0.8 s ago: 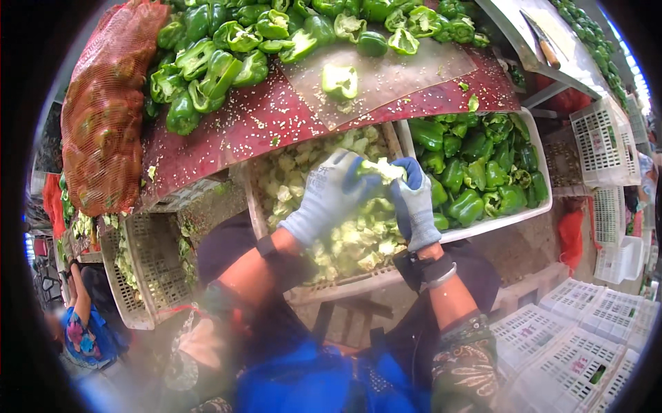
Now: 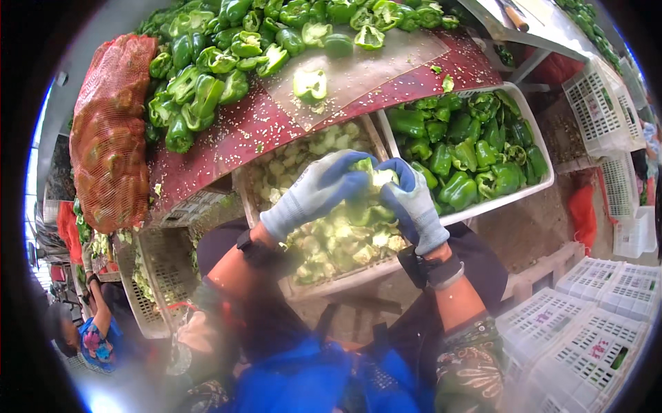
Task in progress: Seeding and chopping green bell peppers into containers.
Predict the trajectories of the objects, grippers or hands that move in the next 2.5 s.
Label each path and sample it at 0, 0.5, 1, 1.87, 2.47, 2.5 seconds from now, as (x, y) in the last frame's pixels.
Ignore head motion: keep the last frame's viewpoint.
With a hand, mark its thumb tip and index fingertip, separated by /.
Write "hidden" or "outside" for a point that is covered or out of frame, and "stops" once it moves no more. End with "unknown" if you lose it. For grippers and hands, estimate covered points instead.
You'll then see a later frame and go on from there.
green bell pepper half with pale core: (374, 180) (368, 194) (351, 214) (371, 230) (376, 234) (379, 235)
left hand: (361, 180)/(368, 162) (369, 185)/(366, 182) (355, 183)/(361, 176) (354, 212)/(356, 199) (343, 227)/(359, 200) (347, 226)/(361, 199)
right hand: (381, 183)/(378, 176) (378, 204)/(376, 183) (363, 204)/(351, 169) (383, 214)/(354, 193) (376, 220)/(355, 213) (374, 220)/(356, 212)

